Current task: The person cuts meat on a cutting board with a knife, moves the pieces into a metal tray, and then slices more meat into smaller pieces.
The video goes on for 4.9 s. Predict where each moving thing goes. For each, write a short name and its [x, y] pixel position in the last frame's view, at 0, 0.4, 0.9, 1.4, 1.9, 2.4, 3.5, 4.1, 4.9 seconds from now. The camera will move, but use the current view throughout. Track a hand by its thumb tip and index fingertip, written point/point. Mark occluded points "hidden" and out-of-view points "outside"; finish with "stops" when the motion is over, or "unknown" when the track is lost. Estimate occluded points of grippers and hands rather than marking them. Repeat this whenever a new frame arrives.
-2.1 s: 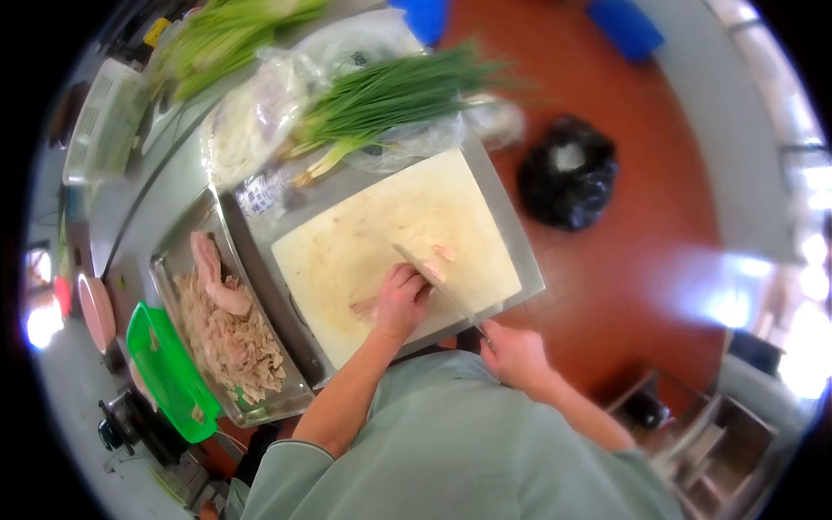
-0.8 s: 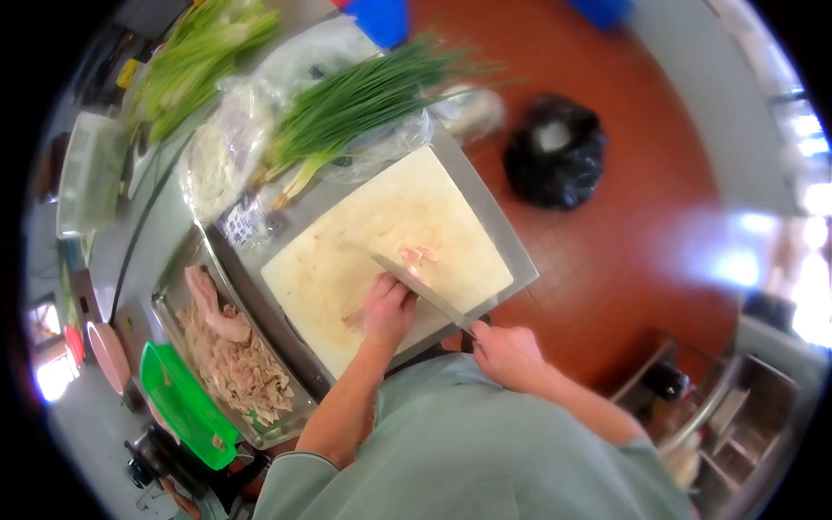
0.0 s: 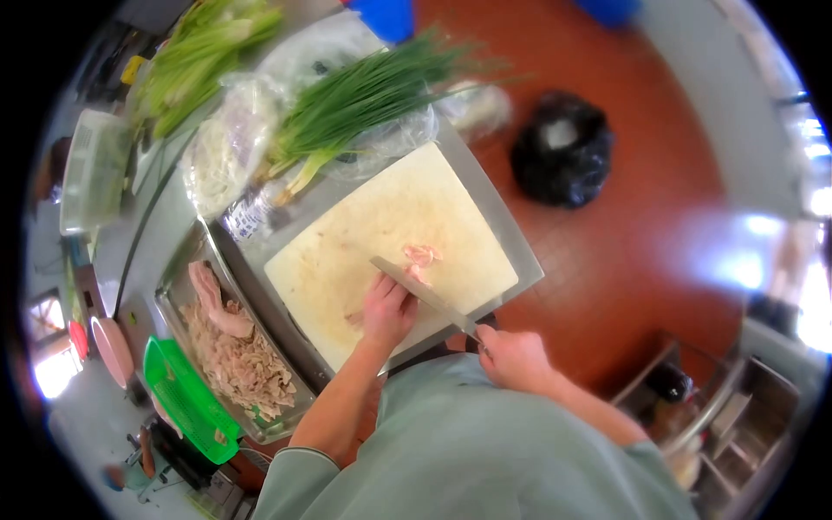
kitchen knife: [426, 295] [444, 306] [439, 275] [418, 286] [423, 286] [428, 300] [422, 300] [380, 266] [412, 292]
right hand: [485, 350]/[482, 337] [486, 352]/[489, 342] [482, 332]/[482, 320] [475, 343]/[477, 335] [474, 332]/[471, 322] [480, 351]/[481, 342] [480, 352]/[481, 343] [444, 321]/[444, 310] [474, 347]/[474, 340]

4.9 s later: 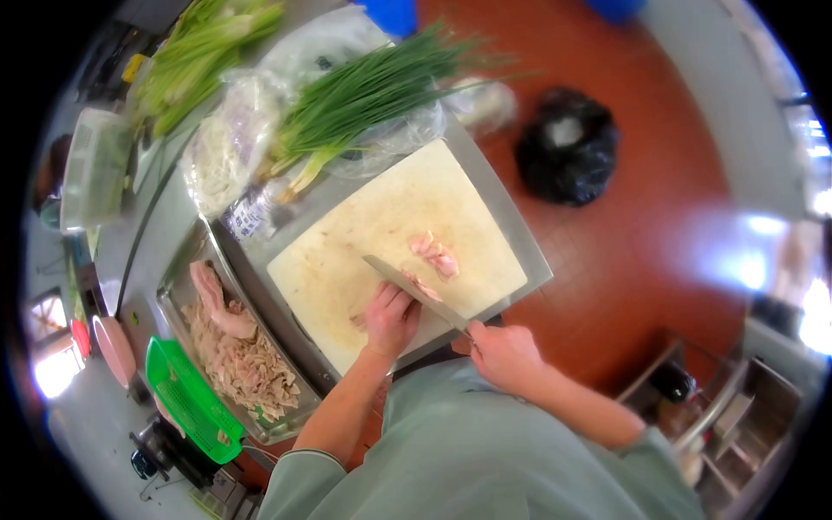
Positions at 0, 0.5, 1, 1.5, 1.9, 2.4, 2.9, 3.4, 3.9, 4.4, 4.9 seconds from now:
kitchen knife: [420, 294] [407, 279] [430, 304] [382, 270] [427, 290] [433, 310] [422, 292] [414, 303] [394, 283] [439, 284] [428, 316]
left hand: [416, 297]/[420, 284] [415, 301]/[415, 295] [414, 300]/[418, 292] [412, 303]/[415, 295] [414, 304]/[414, 298] [410, 303]/[417, 293] [412, 305]/[413, 299] [410, 306]/[412, 297] [410, 307]/[412, 297] [409, 308]/[407, 303] [407, 307]/[413, 297]
right hand: [482, 350]/[483, 343] [465, 330]/[465, 318] [483, 354]/[483, 345] [447, 327]/[449, 317] [483, 346]/[483, 335] [485, 360]/[487, 353] [477, 340]/[479, 328] [471, 357]/[470, 346] [452, 341]/[452, 329] [478, 343]/[479, 330] [476, 367]/[476, 357]

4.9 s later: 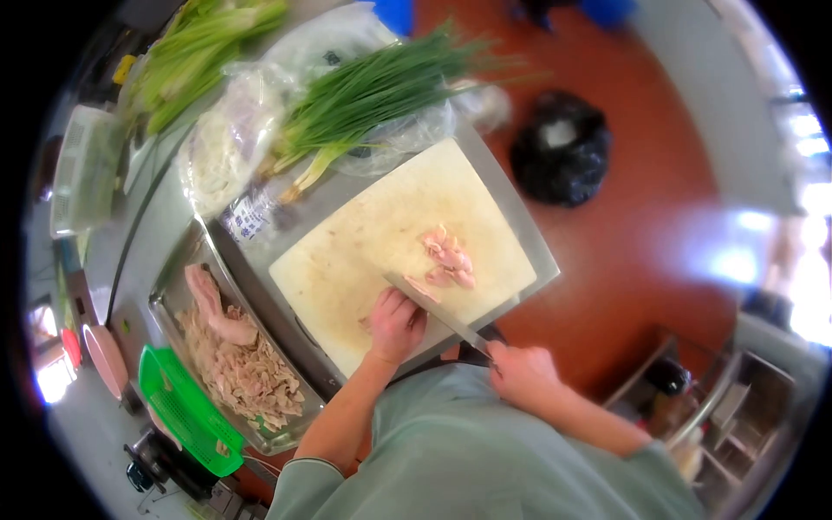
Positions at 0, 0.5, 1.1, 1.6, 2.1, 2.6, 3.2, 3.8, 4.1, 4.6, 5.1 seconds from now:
kitchen knife: [442, 315] [451, 313] [441, 317] [447, 321] [448, 311] [436, 321] [437, 315] [425, 304] [425, 311] [410, 297] [421, 316]
right hand: [492, 364]/[492, 354] [500, 356]/[498, 344] [496, 369]/[496, 361] [495, 367]/[494, 356] [494, 352]/[491, 342] [490, 374]/[492, 363] [490, 363]/[492, 357] [480, 358]/[479, 345] [483, 366]/[484, 356] [463, 347]/[466, 338] [479, 368]/[477, 357]

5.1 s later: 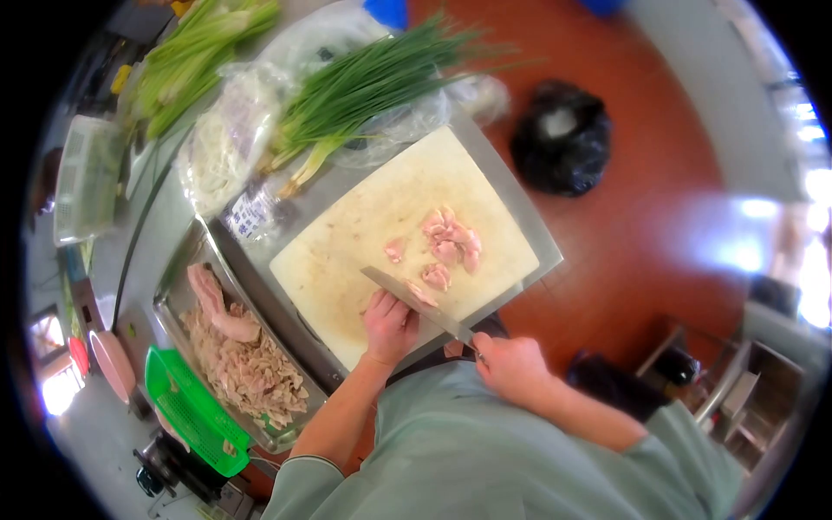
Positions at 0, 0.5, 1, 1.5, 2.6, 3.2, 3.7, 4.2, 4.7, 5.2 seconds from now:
kitchen knife: [421, 305] [433, 309] [432, 301] [419, 307] [426, 313] [412, 298] [428, 318] [389, 288] [413, 306] [371, 278]
right hand: [481, 357]/[479, 346] [482, 358]/[483, 348] [483, 349]/[483, 337] [477, 364]/[479, 353] [477, 367]/[480, 359] [464, 348]/[466, 337] [479, 372]/[482, 362] [449, 348]/[452, 340] [469, 362]/[470, 352] [432, 335]/[436, 325]

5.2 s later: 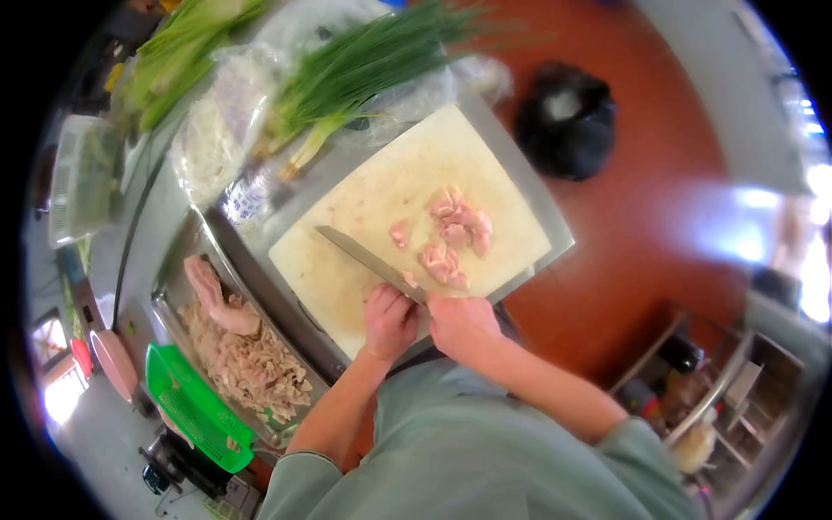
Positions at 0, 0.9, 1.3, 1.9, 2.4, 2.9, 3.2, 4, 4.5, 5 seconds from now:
kitchen knife: [376, 264] [456, 268] [443, 262] [427, 285] [412, 268] [422, 280] [410, 268] [396, 268] [425, 279] [430, 292]
small chunk of pork: [385, 302] [389, 307] [418, 284] [404, 290] stops
left hand: [413, 304]/[417, 294] [405, 309]/[398, 302] [420, 295]/[419, 286] [421, 289]/[427, 274] [423, 291]/[422, 283] stops
right hand: [442, 323]/[445, 312] [522, 306]/[518, 297] [503, 316]/[500, 297] [503, 333]/[500, 322] [475, 308]/[472, 294] [483, 323]/[479, 311] [472, 308]/[468, 291] [465, 320]/[466, 307] [485, 328]/[480, 312] [489, 339]/[488, 328]

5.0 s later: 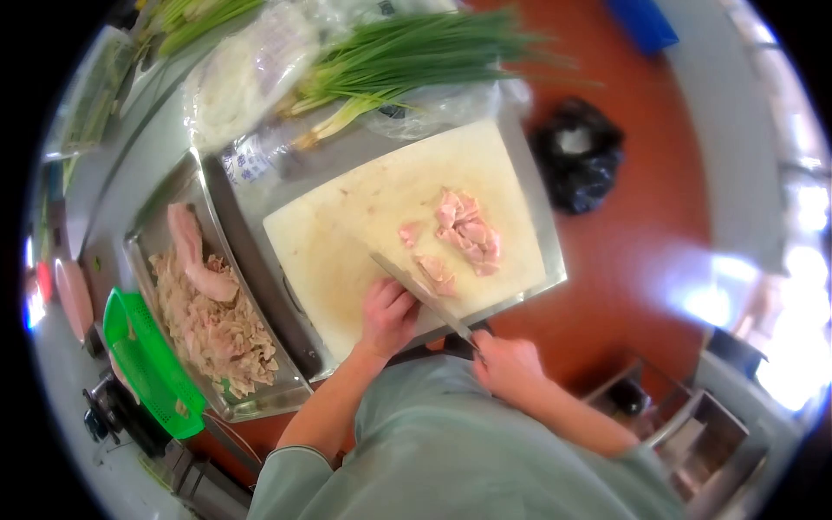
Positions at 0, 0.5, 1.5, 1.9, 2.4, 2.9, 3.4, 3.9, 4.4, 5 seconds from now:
kitchen knife: [426, 298] [427, 286] [430, 278] [430, 307] [423, 279] [361, 258] [413, 302] [417, 289] [357, 261] [406, 303]
small chunk of pork: [397, 292] [400, 292] [402, 292] [393, 295] [399, 293] [390, 298] [386, 298] [392, 295] [386, 300] [380, 302]
left hand: [416, 301]/[418, 293] [416, 300]/[416, 295] [414, 306]/[414, 299] [412, 304]/[413, 298] [413, 305]/[411, 300] [411, 306]/[411, 300] [408, 306]/[407, 300] [408, 307]/[404, 302] stops
right hand: [476, 355]/[476, 343] [473, 339]/[471, 323] [473, 340]/[472, 325] [473, 358]/[476, 352] [468, 339]/[467, 324] [429, 316]/[428, 301] [464, 356]/[467, 346] [466, 341]/[465, 325] [425, 322]/[427, 311] [452, 352]/[454, 341]

